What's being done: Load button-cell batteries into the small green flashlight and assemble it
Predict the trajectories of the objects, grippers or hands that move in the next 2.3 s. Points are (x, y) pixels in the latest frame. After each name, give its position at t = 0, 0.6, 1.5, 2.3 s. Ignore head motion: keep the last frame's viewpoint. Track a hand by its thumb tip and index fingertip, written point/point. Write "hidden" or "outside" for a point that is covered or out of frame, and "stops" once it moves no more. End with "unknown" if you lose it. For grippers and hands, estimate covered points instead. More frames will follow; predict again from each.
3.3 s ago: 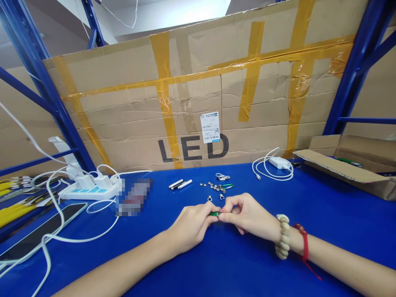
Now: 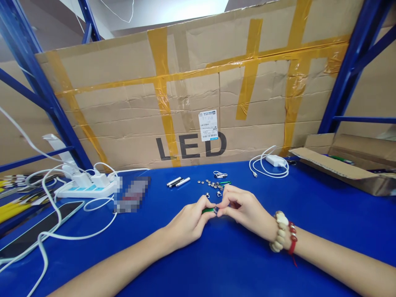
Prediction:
left hand: (212, 212)/(213, 213) (213, 211)/(214, 213) (215, 214)/(219, 220) (213, 208)/(219, 209)

